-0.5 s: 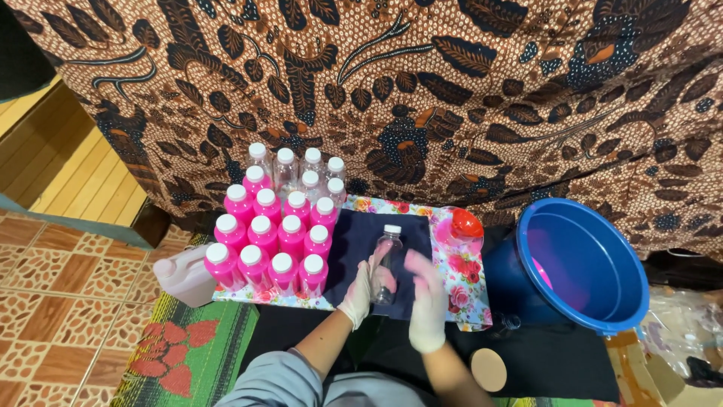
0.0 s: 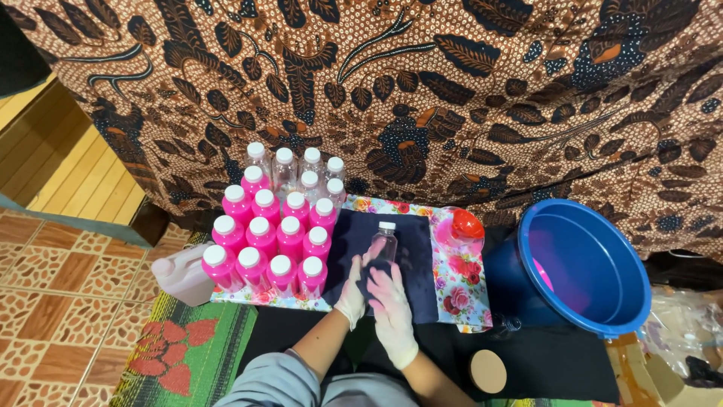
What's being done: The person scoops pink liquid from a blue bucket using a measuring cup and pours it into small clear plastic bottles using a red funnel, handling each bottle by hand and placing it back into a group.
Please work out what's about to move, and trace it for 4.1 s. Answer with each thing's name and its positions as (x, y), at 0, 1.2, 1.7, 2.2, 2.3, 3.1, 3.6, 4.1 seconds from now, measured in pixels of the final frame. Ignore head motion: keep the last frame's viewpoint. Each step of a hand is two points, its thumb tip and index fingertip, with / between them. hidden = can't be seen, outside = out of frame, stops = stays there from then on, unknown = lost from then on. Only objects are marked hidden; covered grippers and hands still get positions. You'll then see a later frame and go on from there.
white bottle cap: (386, 226) (388, 229) (392, 228) (392, 227) (387, 224) (381, 232) (371, 230) (387, 243)
small dark navy wiping cloth: (381, 283) (393, 288) (380, 293) (383, 281) (378, 279) (369, 275) (381, 282) (394, 299)
left hand: (356, 255)/(380, 248) (374, 257)/(381, 240) (380, 263)/(381, 248) (366, 258)/(381, 233) (368, 253)/(378, 232) (353, 244)/(375, 234) (375, 251)/(383, 240) (389, 264)/(377, 233)
right hand: (374, 296)/(367, 281) (412, 283)/(401, 266) (375, 264)/(367, 247) (395, 280)/(383, 269) (391, 286)/(377, 280) (371, 290)/(357, 290) (398, 286)/(388, 271) (388, 304)/(405, 282)

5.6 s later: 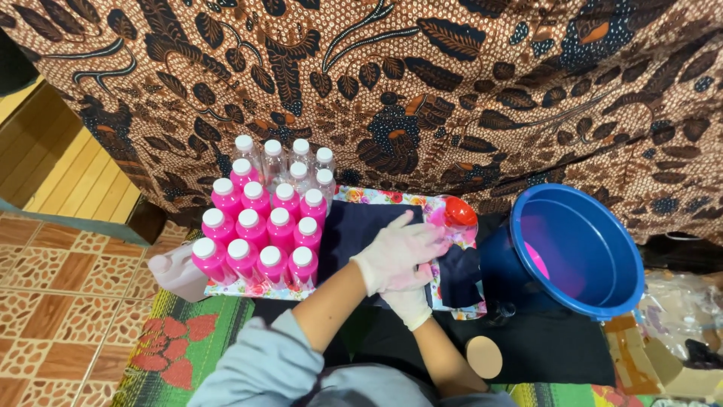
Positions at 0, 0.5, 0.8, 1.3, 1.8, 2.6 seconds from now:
white bottle cap: hidden hidden hidden (399, 258) (396, 252) (373, 233)
left hand: (430, 269)/(446, 248) (427, 250)/(419, 238) (427, 247)/(421, 242) (407, 261)/(416, 251) (413, 251)/(395, 252) (381, 234)/(384, 222)
right hand: (374, 290)/(403, 252) (377, 286)/(391, 253) (380, 286)/(395, 254) (415, 331)/(430, 296) (407, 330)/(424, 296) (370, 278)/(385, 252)

